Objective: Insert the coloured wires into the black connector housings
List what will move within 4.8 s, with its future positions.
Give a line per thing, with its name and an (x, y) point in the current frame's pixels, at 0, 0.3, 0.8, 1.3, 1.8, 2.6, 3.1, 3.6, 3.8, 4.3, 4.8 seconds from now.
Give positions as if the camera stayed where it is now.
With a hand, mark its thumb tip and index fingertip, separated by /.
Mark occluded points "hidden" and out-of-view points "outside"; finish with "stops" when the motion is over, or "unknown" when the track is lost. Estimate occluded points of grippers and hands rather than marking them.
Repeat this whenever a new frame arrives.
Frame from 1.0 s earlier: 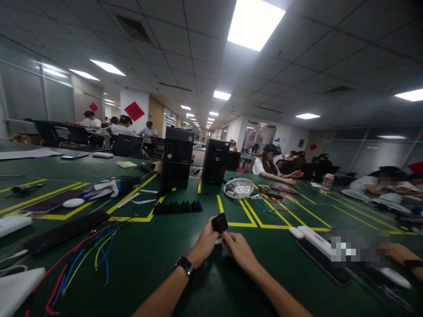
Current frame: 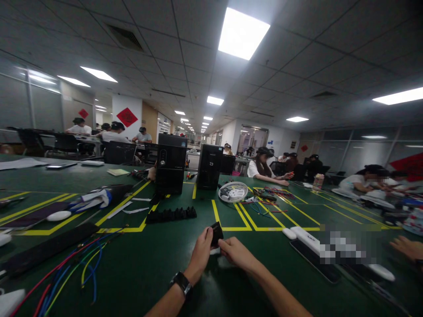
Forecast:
black connector housing: (216, 234) (209, 244) (208, 247) (206, 238) (205, 239) (203, 235) (201, 234) (197, 233) (200, 233) (202, 240) (208, 219)
small screwdriver: hidden hidden hidden hidden hidden (207, 246) (205, 245) (201, 246) (204, 246) (212, 236) hidden
left hand: (213, 228)/(218, 229) (208, 224)/(213, 224) (211, 230)/(210, 228) (203, 226)/(210, 224) (204, 227)/(208, 233) (199, 225)/(205, 229) (198, 223)/(203, 226) (195, 224)/(201, 226) (193, 219)/(199, 222) (195, 223)/(199, 225) (176, 218)/(178, 212)
right hand: (217, 238)/(226, 256) (213, 250)/(223, 267) (209, 254)/(219, 272) (212, 243)/(220, 263) (210, 254)/(208, 271) (207, 246)/(207, 265) (205, 245)/(206, 264) (203, 247)/(203, 262) (204, 250)/(205, 267) (206, 248)/(206, 235) (211, 225)/(209, 219)

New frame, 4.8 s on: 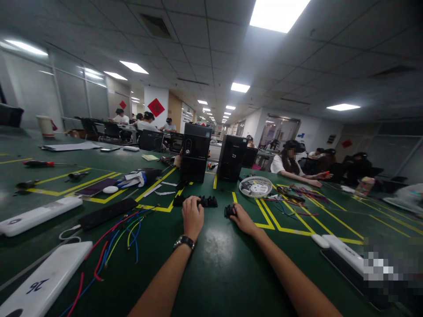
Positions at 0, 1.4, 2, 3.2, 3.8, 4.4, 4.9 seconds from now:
black connector housing: (229, 211) (221, 201) (233, 208) hidden hidden hidden hidden
row of black connector housings: (197, 202) (202, 202) (215, 207) (291, 223) stops
bundle of coloured wires: (116, 240) (116, 240) (116, 240) (116, 240) (112, 237) (150, 248) (295, 291)
small screwdriver: hidden hidden hidden hidden (265, 233) (226, 236) hidden
left hand: (200, 205)/(202, 200) (189, 204)/(185, 197) (198, 208)/(196, 200) (261, 227)/(268, 216) (153, 207)/(150, 199) (179, 234)/(182, 207) (299, 272)/(283, 231)
right hand: (232, 217)/(230, 211) (224, 204)/(222, 197) (235, 211)/(233, 207) (279, 240)/(274, 244) (263, 239)/(257, 233) (227, 245)/(222, 229) (298, 266)/(283, 256)

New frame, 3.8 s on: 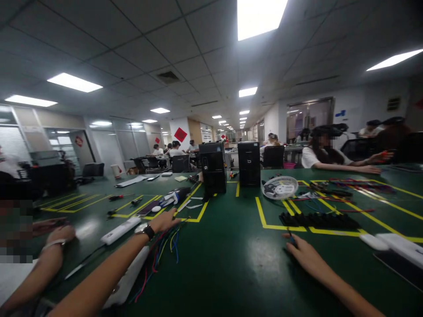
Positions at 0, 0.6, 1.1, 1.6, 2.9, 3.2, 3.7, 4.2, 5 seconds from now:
bundle of coloured wires: (162, 247) (190, 256) (349, 307) (375, 287) (378, 279) stops
black connector housing: hidden hidden (289, 222) (289, 222) (244, 224) (223, 225) (228, 226) stops
red wire: hidden hidden hidden hidden (301, 253) (263, 258) stops
small screwdriver: (291, 237) (249, 241) hidden hidden hidden hidden hidden hidden hidden
left hand: (183, 218)/(182, 213) (207, 241)/(207, 217) (339, 279)/(314, 233) (338, 245)/(323, 224) (251, 230)/(243, 218) (229, 233)/(223, 219) (227, 231)/(225, 216) (228, 229)/(226, 218) (228, 225)/(227, 217)
right hand: (289, 243)/(284, 238) (250, 249)/(245, 235) (335, 271)/(316, 260) (389, 296)/(381, 284) (280, 232)/(274, 228) (251, 256)/(245, 250) (254, 251)/(248, 247) stops

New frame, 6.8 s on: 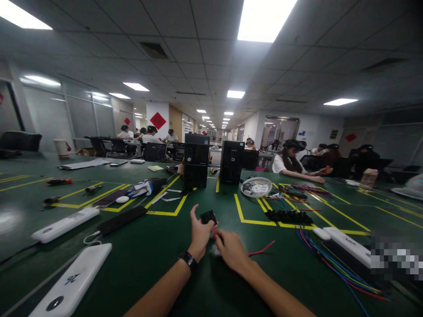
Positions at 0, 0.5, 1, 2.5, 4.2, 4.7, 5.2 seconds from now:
bundle of coloured wires: (324, 262) (324, 262) (324, 262) (324, 262) (324, 262) (317, 247) (336, 263)
black connector housing: (208, 218) (207, 224) (208, 224) (190, 221) (177, 201) (174, 205) (174, 205)
red wire: (240, 250) (243, 244) (242, 241) (242, 251) (152, 248) (140, 247) (128, 245)
left hand: (213, 220)/(198, 205) (205, 208)/(212, 211) (207, 214)/(210, 216) (189, 204)/(192, 209) (180, 203)/(189, 197) unknown
right hand: (217, 235)/(213, 240) (223, 233)/(221, 240) (221, 231)/(221, 238) (221, 241)/(219, 248) (190, 241)/(186, 235) (323, 259)/(319, 255) (309, 243)/(309, 241)

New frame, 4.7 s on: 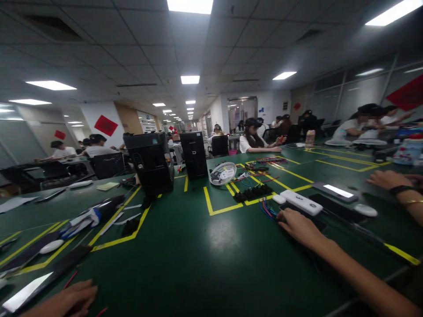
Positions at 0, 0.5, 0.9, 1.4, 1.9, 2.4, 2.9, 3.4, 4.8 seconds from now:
bundle of coloured wires: (274, 214) (290, 222) (294, 224) (300, 226) (280, 222) stops
red wire: (57, 315) outside outside stops
black connector housing: (238, 197) (238, 197) (238, 197) (230, 204) (182, 220) (179, 222) (180, 221) (181, 223) (185, 232)
red wire: hidden hidden hidden (287, 218) (252, 197) (214, 234) (214, 235) (212, 247) (218, 238)
right hand: (280, 223)/(277, 220) (269, 213)/(269, 210) (270, 211)/(269, 211) (269, 208)/(269, 208) (237, 194)/(235, 190) (206, 232)/(198, 224) (203, 237)/(195, 228) (197, 244)/(188, 236) (198, 238)/(199, 245)

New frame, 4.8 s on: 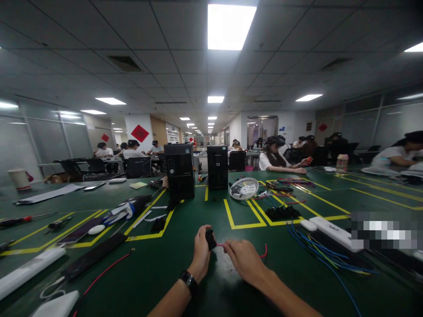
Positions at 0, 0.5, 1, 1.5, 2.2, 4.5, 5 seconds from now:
black connector housing: (211, 239) (208, 236) (194, 229) (192, 233) (178, 219) (174, 222) (174, 222)
red wire: (245, 252) (238, 254) (243, 255) (248, 257) (248, 259) (121, 262) (121, 262)
left hand: (208, 224)/(211, 225) (204, 221)/(206, 224) (189, 216)/(193, 221) (195, 224)/(195, 223) (175, 225)/(181, 214) (213, 223)/(210, 219) (281, 222)/(275, 211)
right hand: (225, 247)/(225, 255) (221, 247)/(221, 256) (223, 250)/(223, 256) (229, 249)/(229, 257) (231, 249)/(232, 257) (285, 224)/(279, 224) (283, 226)/(281, 224)

